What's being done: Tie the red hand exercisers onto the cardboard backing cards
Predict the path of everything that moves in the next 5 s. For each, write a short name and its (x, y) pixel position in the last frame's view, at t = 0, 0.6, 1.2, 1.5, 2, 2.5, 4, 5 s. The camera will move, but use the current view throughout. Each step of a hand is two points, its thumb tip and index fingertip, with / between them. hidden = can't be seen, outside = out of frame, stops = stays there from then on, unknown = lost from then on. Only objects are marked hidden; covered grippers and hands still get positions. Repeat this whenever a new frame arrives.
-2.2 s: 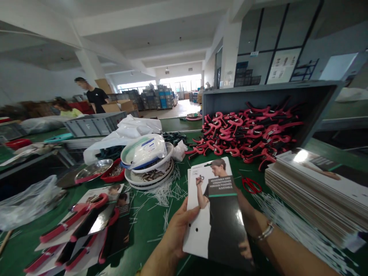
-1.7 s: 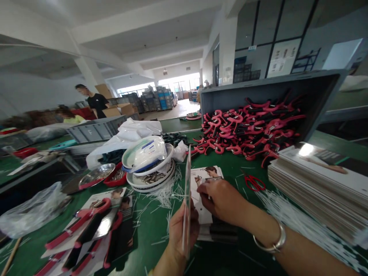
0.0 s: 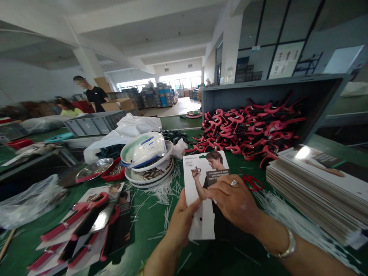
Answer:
printed cardboard backing card: (209, 195) (201, 188) (203, 187) (205, 187) (204, 186) (205, 191) (201, 186) (206, 170)
white zip tie: hidden hidden hidden hidden (268, 188) (226, 197) (227, 207) (204, 174)
left hand: (201, 199)/(192, 184) (196, 185)/(190, 176) (195, 201)/(191, 188) (197, 201)/(193, 189) (198, 202)/(191, 187) (195, 210)/(189, 190) unknown
right hand: (212, 194)/(207, 195) (259, 207)/(258, 207) (263, 206)/(262, 208) (263, 209)/(262, 212) (265, 175)/(267, 181) (225, 168)/(229, 172) (193, 194)/(201, 192) (216, 192)/(212, 177)

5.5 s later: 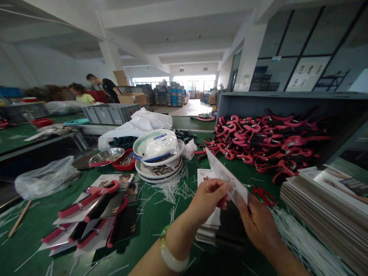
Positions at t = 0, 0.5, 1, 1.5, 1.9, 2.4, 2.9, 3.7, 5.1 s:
printed cardboard backing card: (227, 176) (219, 184) (208, 194) (215, 193) (220, 195) (221, 201) stops
red and black hand exerciser: hidden hidden hidden hidden hidden hidden hidden (231, 166) (220, 197)
white zip tie: (228, 189) (221, 195) (202, 204) (210, 202) (213, 205) stops
left hand: (232, 184)/(229, 192) (223, 185)/(214, 187) (198, 206)/(198, 203) (200, 186)/(201, 189) (209, 204)/(202, 185) (206, 205)/(202, 186) (208, 206)/(203, 185) (209, 207)/(203, 185) (224, 182)/(223, 182)
right hand: (238, 198)/(231, 184) (230, 208)/(226, 194) (220, 216)/(208, 203) (224, 219)/(221, 203) (261, 171)/(259, 169) unknown

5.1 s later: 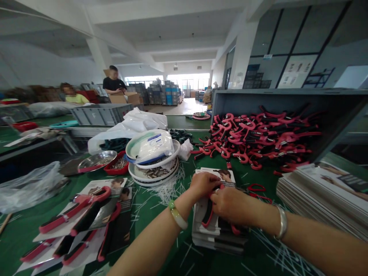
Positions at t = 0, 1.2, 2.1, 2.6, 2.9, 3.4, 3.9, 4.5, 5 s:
left hand: (221, 182)/(221, 182) (216, 189)/(222, 186) (214, 188)/(217, 188) (213, 193)/(211, 188) (215, 193)/(210, 189) (202, 187)/(198, 179) (199, 201)/(200, 199) (202, 204)/(208, 199) (204, 204)/(210, 200)

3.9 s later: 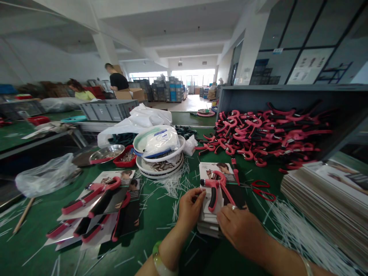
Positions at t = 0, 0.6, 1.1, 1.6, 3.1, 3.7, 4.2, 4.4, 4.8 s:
printed cardboard backing card: (221, 195) (221, 195) (221, 195) (221, 195) (221, 195) (228, 196) stops
red and black hand exerciser: (219, 188) (219, 188) (219, 188) (219, 188) (223, 189) (225, 189) (224, 191) (224, 190) (227, 189)
white zip tie: (212, 196) (214, 194) (216, 195) (216, 195) (212, 197) (219, 197) (219, 200) (219, 200) hidden
left hand: (204, 193)/(205, 191) (207, 196)/(213, 192) (209, 196)/(215, 193) (214, 196)/(216, 195) (206, 198)/(207, 188) (215, 200)/(218, 200) (210, 200)/(216, 198) (209, 207)/(218, 197) (223, 196)/(220, 197)
right hand: (224, 215)/(221, 217) (219, 196)/(217, 196) (218, 195)/(217, 200) (219, 198)/(216, 195) (220, 205)/(217, 211) (223, 203)/(224, 209) (242, 185)/(238, 190) (263, 187)/(255, 182) (270, 183)/(262, 184)

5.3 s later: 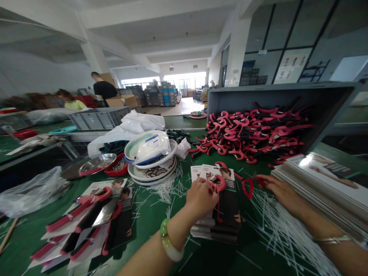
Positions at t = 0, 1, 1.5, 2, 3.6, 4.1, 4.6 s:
printed cardboard backing card: (219, 196) (219, 196) (219, 196) (216, 196) hidden hidden (118, 209)
red and black hand exerciser: (217, 189) (217, 189) (217, 189) (212, 190) hidden hidden (119, 205)
red-handled scissors: (251, 183) (239, 198) (233, 197) (239, 202) (262, 184) hidden hidden
left hand: (213, 192)/(214, 196) (213, 188)/(211, 194) (214, 192)/(210, 200) (196, 179)/(196, 183) unknown
right hand: (264, 181)/(255, 177) (244, 207)/(234, 191) (231, 193)/(225, 187) (237, 204)/(232, 198) (262, 185)/(260, 186) (246, 184)/(247, 183) (237, 187)/(237, 182)

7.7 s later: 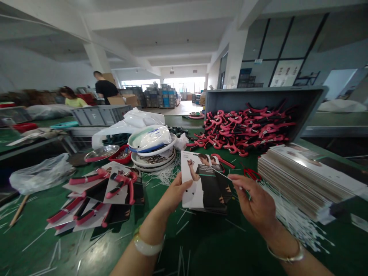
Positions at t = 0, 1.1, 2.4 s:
printed cardboard backing card: (201, 180) (211, 170) (215, 179)
left hand: (195, 181)/(192, 171) (204, 169)/(200, 158) (204, 173)/(202, 159)
right hand: (237, 188)/(231, 184) (234, 179)/(229, 173) unknown

